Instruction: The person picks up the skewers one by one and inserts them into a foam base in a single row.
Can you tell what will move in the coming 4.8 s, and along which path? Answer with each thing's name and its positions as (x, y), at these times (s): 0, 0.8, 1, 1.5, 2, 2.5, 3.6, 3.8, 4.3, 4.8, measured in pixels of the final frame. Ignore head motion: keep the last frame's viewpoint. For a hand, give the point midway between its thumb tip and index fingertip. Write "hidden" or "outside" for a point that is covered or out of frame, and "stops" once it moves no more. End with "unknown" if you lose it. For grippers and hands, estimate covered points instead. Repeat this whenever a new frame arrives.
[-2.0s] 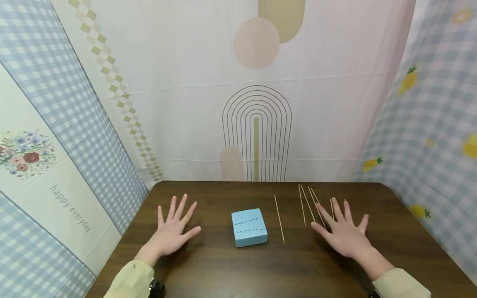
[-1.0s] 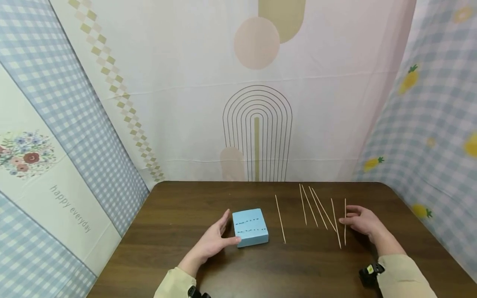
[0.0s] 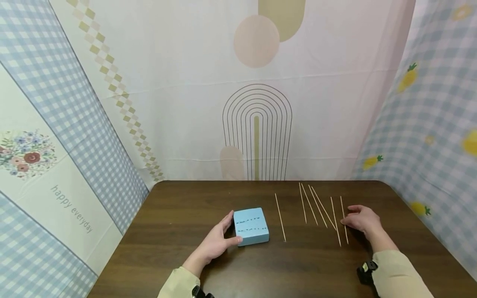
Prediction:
bamboo skewer: (344, 220) (304, 190) (271, 183) (248, 198) (245, 204) (241, 209) (240, 214) stops
right hand: (346, 214) (304, 186) (271, 188) (247, 201) (245, 206) (240, 212) (240, 222) stops

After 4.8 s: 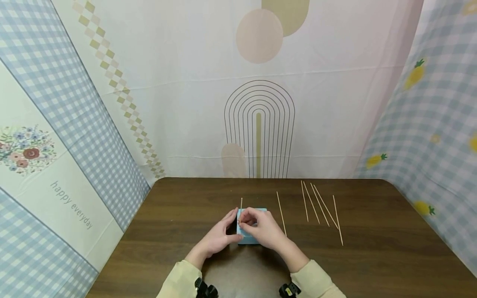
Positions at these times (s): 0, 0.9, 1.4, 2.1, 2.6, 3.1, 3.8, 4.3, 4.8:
right hand: (241, 223) (243, 225) (245, 224) (248, 223) (272, 216) (325, 202) (339, 212) stops

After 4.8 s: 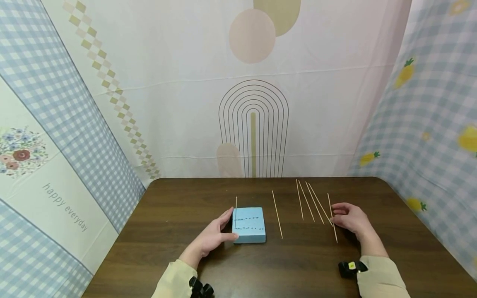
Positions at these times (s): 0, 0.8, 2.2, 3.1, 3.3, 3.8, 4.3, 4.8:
bamboo skewer: (332, 218) (332, 217) (329, 194) (314, 186) (307, 187) (290, 191) (266, 195) (249, 202)
right hand: (333, 213) (334, 212) (328, 188) (311, 182) (305, 184) (290, 190) (264, 195) (247, 206)

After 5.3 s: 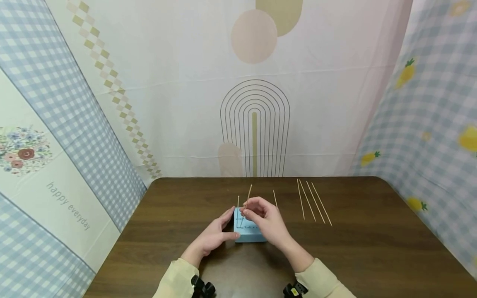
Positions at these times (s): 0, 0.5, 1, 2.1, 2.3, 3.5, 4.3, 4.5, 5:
right hand: (245, 209) (242, 216) (243, 220) (241, 222) (242, 223) (243, 222) (245, 222) (246, 223) (254, 222)

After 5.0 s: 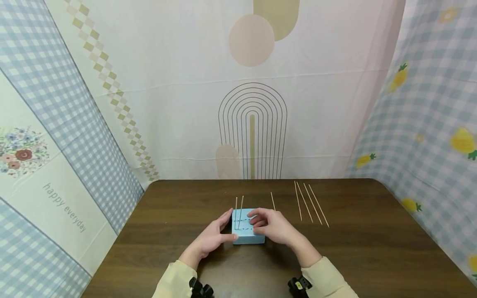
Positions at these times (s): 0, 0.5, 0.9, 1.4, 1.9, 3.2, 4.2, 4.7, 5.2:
bamboo skewer: (276, 215) (276, 215) (276, 215) (276, 215) (276, 215) (275, 216) (274, 209) (276, 200) (271, 197)
right hand: (252, 223) (257, 221) (260, 218) (274, 209) (277, 215) (279, 218) (278, 211) (277, 200) (269, 203)

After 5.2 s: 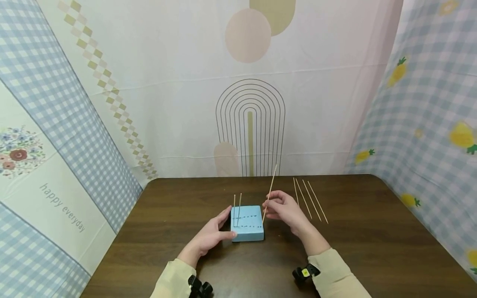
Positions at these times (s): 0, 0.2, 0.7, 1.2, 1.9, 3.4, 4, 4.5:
bamboo skewer: (269, 195) (266, 193) (255, 195) (253, 196) (250, 200) (246, 206) stops
right hand: (268, 200) (263, 202) (251, 203) (251, 202) (248, 206) (244, 215) stops

